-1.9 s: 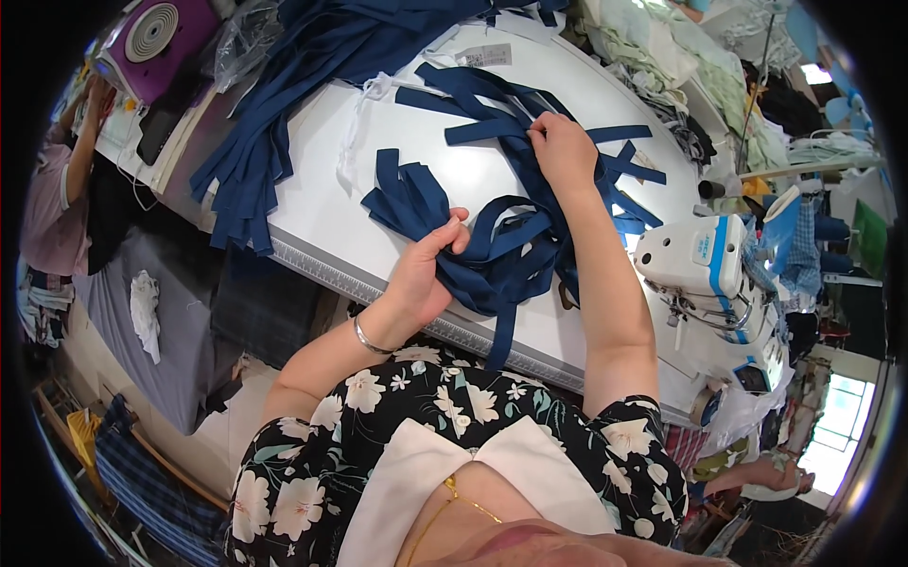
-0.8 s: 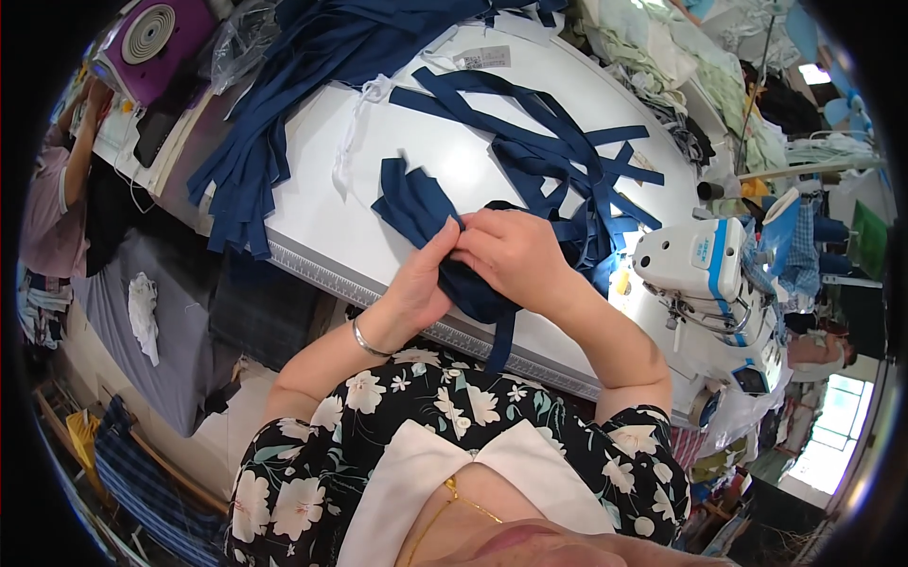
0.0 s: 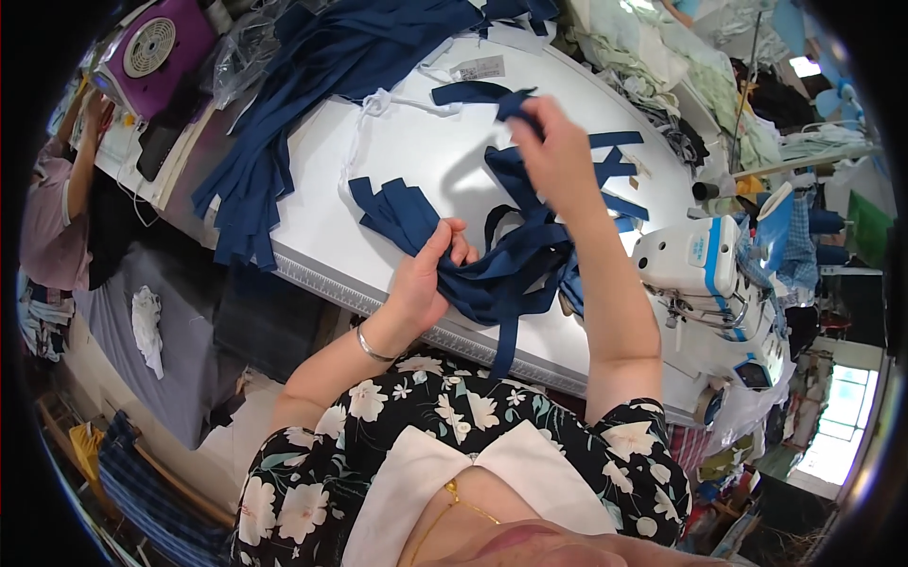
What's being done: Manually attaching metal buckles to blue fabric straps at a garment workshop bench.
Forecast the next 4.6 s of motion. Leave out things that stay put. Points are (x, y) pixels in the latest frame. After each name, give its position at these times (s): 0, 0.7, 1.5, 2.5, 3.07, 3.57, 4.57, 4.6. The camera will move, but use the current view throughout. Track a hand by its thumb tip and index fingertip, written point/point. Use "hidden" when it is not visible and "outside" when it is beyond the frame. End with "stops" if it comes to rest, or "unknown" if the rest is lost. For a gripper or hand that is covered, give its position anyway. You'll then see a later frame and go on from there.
bundle of blue fabric straps: (490, 276) (500, 291) (499, 287) (501, 287) (486, 280) (497, 274) (567, 47) (561, 40)
left hand: (437, 222)/(463, 228) (447, 230)/(460, 253) (446, 230)/(467, 246) (450, 229)/(476, 240) (434, 226)/(451, 236) (446, 227)/(471, 221) outside outside
right hand: (509, 130)/(517, 121) (514, 150)/(517, 136) (546, 127)/(540, 138) (549, 148)/(545, 147) (479, 204)/(500, 141) (506, 182)/(509, 175) (567, 112)/(588, 71) (581, 107)/(597, 73)

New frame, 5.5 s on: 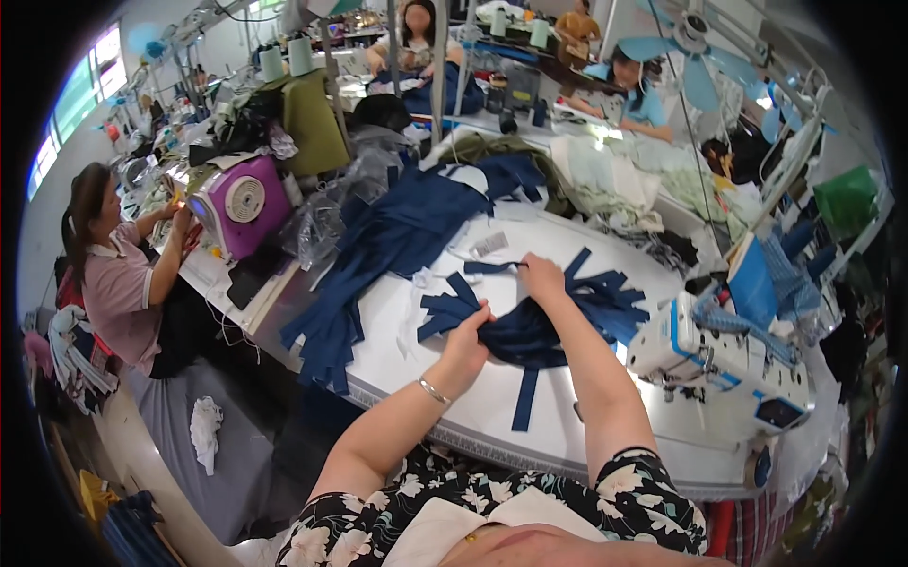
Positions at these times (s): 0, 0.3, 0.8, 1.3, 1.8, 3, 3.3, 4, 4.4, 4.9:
bundle of blue fabric straps: (528, 333) (542, 320) (499, 296) (533, 310) stops
clear plastic bag: (338, 206) (338, 206) (338, 206) (338, 206) (338, 206) (335, 196) (336, 196) (328, 204) (324, 206) (362, 182)
left hand: (486, 309)/(486, 305) (478, 297)/(481, 309) (446, 256)/(457, 269) (476, 319)/(493, 316) (396, 302)/(396, 287) (321, 246)/(327, 241) (325, 239)/(327, 235) (369, 184)/(365, 185) (360, 200)/(357, 188) (360, 176)/(353, 170)
right hand: (519, 270)/(524, 264) (495, 333)/(493, 321) (527, 313)/(520, 290) (569, 296)/(556, 272) (471, 339)/(467, 316) stops

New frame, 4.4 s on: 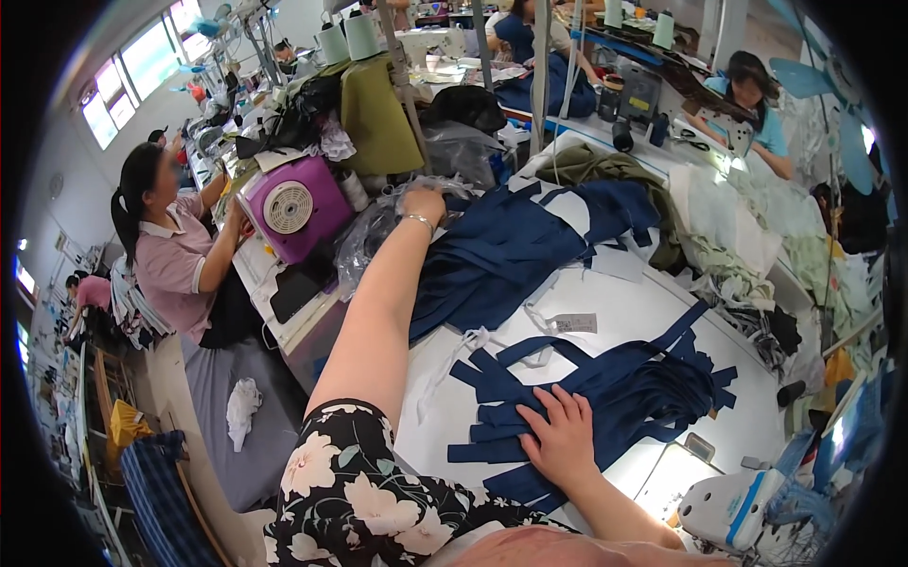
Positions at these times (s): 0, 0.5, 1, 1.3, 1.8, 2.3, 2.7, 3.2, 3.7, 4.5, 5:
bundle of blue fabric straps: (610, 397) (610, 397) (616, 394) (626, 396) (644, 398) (651, 396) (657, 404) (630, 400) stops
handful of black metal buckles: hidden hidden hidden (415, 165) (389, 173) (435, 299) (466, 363) (462, 370) (462, 388) (449, 388) (449, 388)
blue fabric strap: hidden hidden hidden hidden hidden hidden hidden hidden hidden (540, 496) (553, 472)
clear plastic bag: (390, 220) (436, 202) (446, 197) (384, 279) stops
left hand: (439, 212)/(438, 196) (438, 186)/(432, 178) (425, 194)/(425, 186) (422, 170)/(412, 161) (406, 175)/(404, 176) (452, 306)/(449, 304) (468, 366)/(464, 352) (465, 369)/(452, 341) (462, 388)/(451, 366) (524, 504)/(527, 496) (504, 465)/(503, 462)
right hand: (527, 438)/(524, 412) (528, 433)/(528, 408) (527, 434)/(528, 409) (545, 418)/(550, 390) (577, 400)/(587, 374) (579, 392)/(589, 366) (565, 415)/(583, 391) unknown

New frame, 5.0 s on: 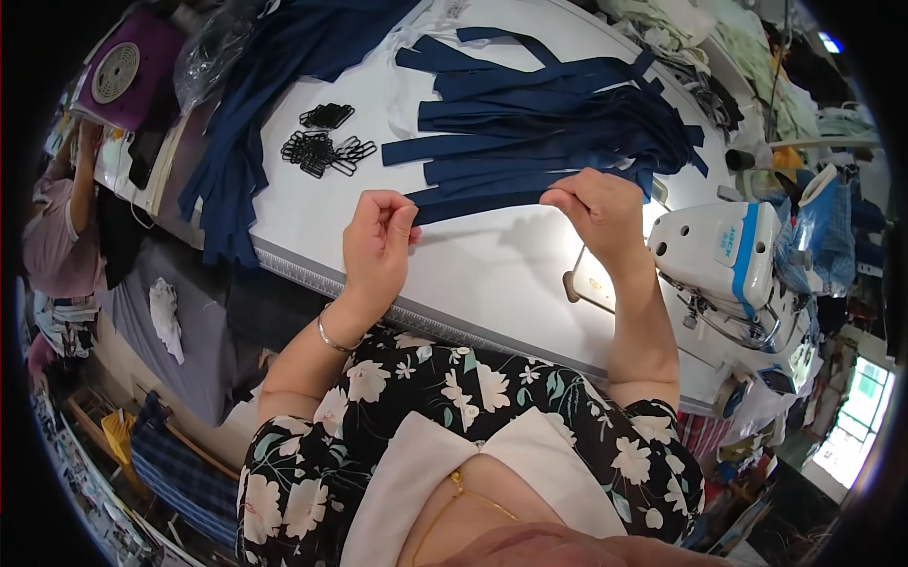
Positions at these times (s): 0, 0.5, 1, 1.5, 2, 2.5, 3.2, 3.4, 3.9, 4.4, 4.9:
blue fabric strap: (475, 204) (480, 244) (487, 220) (489, 209) (494, 208) (499, 209) (494, 213) (491, 217) (506, 234) (494, 218) (484, 244)
black metal buckle: hidden hidden hidden hidden (376, 156) (479, 221) (483, 218) (482, 220) (480, 235) (484, 223) (477, 234)
left hand: (408, 210)/(407, 208) (458, 269)/(464, 258) (359, 171)/(361, 153) (361, 163)/(364, 155) (374, 173)/(377, 155) (468, 218)/(469, 201) (475, 216)/(466, 189) (476, 218)/(470, 190) (474, 229)/(473, 230) (478, 231)/(470, 232) (466, 238)/(465, 249)
right hand: (542, 197)/(560, 193) (481, 258)/(469, 234) (484, 225)/(489, 228) (486, 214)/(492, 219) (490, 213)/(494, 214) (498, 207)/(494, 210) (495, 210)/(494, 218) (492, 216)/(490, 216) (485, 244)/(484, 232) (495, 221)/(501, 215) (481, 245)/(476, 221)

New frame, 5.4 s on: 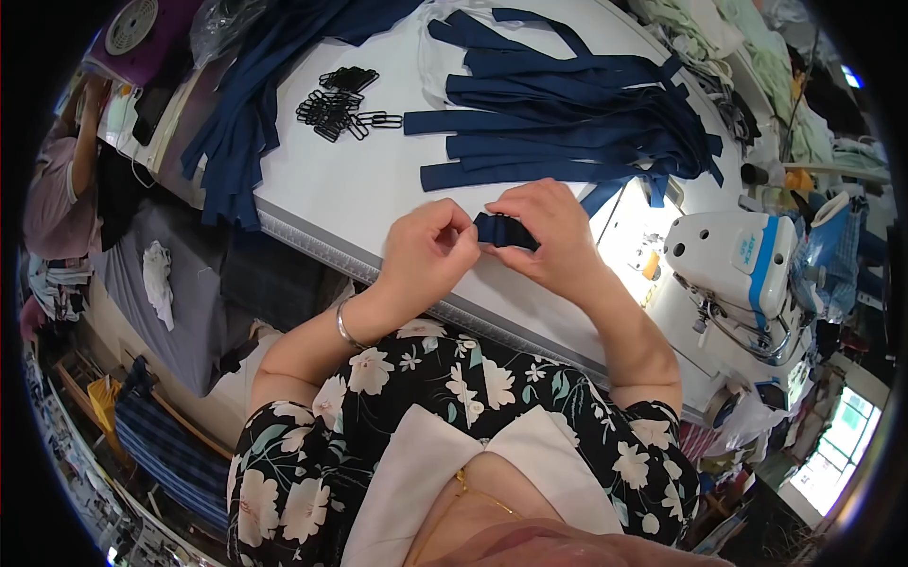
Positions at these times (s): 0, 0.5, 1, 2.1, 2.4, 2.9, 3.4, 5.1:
blue fabric strap: (505, 231) (486, 239) stops
blue fabric strap: (454, 174) (454, 174) (455, 176) (528, 190) (524, 192) (520, 218) (516, 199) (491, 262)
black metal buckle: hidden hidden (391, 121) (493, 197) (508, 193) (500, 211) (504, 201) (497, 254)
left hand: (475, 236)/(466, 236) (364, 125)/(363, 109) (385, 125)/(385, 115) (480, 194)/(490, 181) (499, 196)/(511, 177) (494, 208)/(489, 184) (494, 213)/(492, 194) (468, 168)/(468, 158)
right hand: (499, 251)/(495, 212) (475, 151)/(480, 141) (499, 172)/(505, 150) (531, 187)/(523, 181) (527, 189)/(520, 184) (509, 223)/(507, 212) (516, 213)/(527, 204) (520, 207)/(522, 191)

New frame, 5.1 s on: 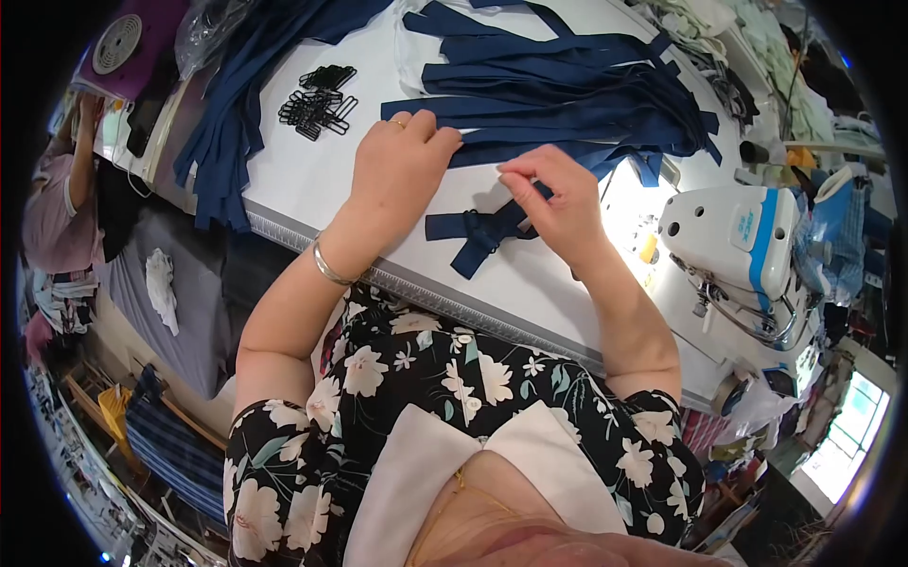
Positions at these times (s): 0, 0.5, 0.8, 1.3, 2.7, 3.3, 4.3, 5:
blue fabric strap: (541, 190) (513, 192) (518, 186) (516, 179) (523, 173) (516, 170) (515, 178) (498, 213)
black metal buckle: hidden hidden hidden hidden (508, 185) (501, 180) (500, 181) (479, 211)
left hand: (451, 155)/(450, 144) (403, 144)/(400, 126) (364, 123)/(358, 119) (361, 109)/(367, 97) (501, 182)/(496, 185) (487, 166)/(490, 188) (487, 189)/(487, 186) (473, 205)/(474, 215)
right hand: (505, 190)/(506, 174) (514, 194)/(522, 192) (523, 195)/(529, 195) (520, 188)/(528, 190) (521, 182)/(530, 174) (523, 172)/(525, 162) (509, 185)/(515, 178) (476, 235)/(481, 194)

